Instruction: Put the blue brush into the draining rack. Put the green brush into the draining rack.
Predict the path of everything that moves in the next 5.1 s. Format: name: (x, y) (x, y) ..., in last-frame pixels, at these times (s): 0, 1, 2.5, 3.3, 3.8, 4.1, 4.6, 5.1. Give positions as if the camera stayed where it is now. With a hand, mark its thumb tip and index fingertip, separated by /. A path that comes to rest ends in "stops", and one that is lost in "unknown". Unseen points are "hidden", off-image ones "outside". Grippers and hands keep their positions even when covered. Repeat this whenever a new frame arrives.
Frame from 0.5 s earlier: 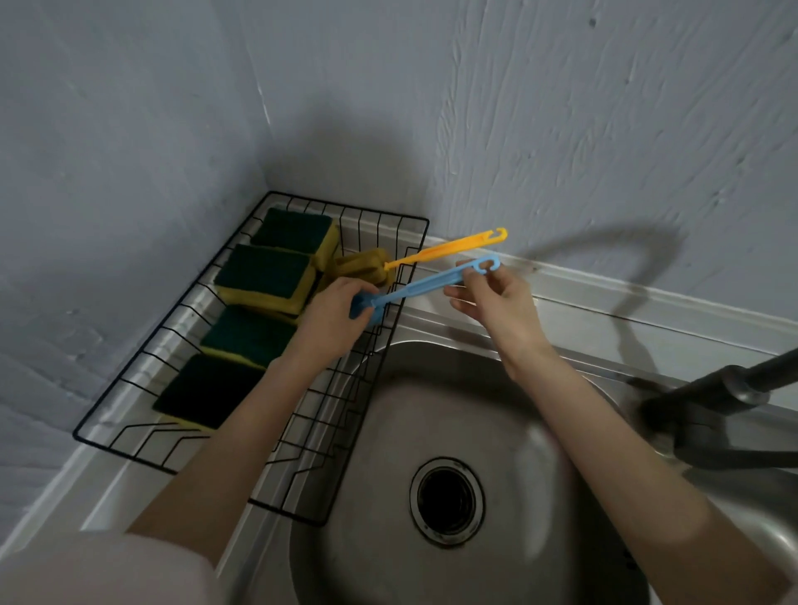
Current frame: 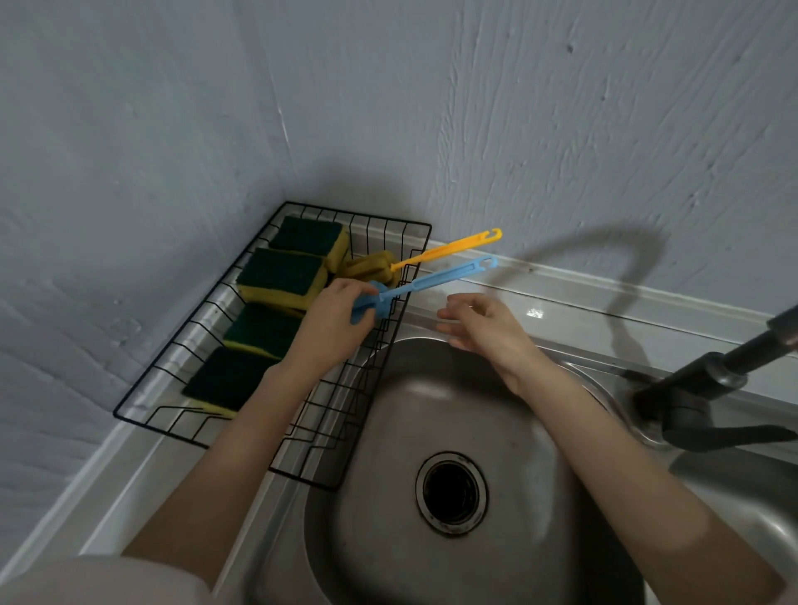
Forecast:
blue sponge brush: (418, 286) (401, 290) stops
green sponge brush: hidden outside outside outside outside (579, 556) (390, 337) (402, 323)
left hand: (370, 307)/(373, 286) (540, 507)/(530, 436) outside/(727, 581) (781, 571)/(753, 521) (574, 550)/(571, 475) (427, 464)/(414, 386) (340, 348)/(337, 308) (353, 341)/(356, 310)
right hand: (450, 303)/(442, 297) (634, 504)/(607, 464) outside/(714, 584) outside (660, 498)/(647, 489) (572, 379)/(586, 425) (469, 270)/(459, 291) (466, 290)/(455, 300)

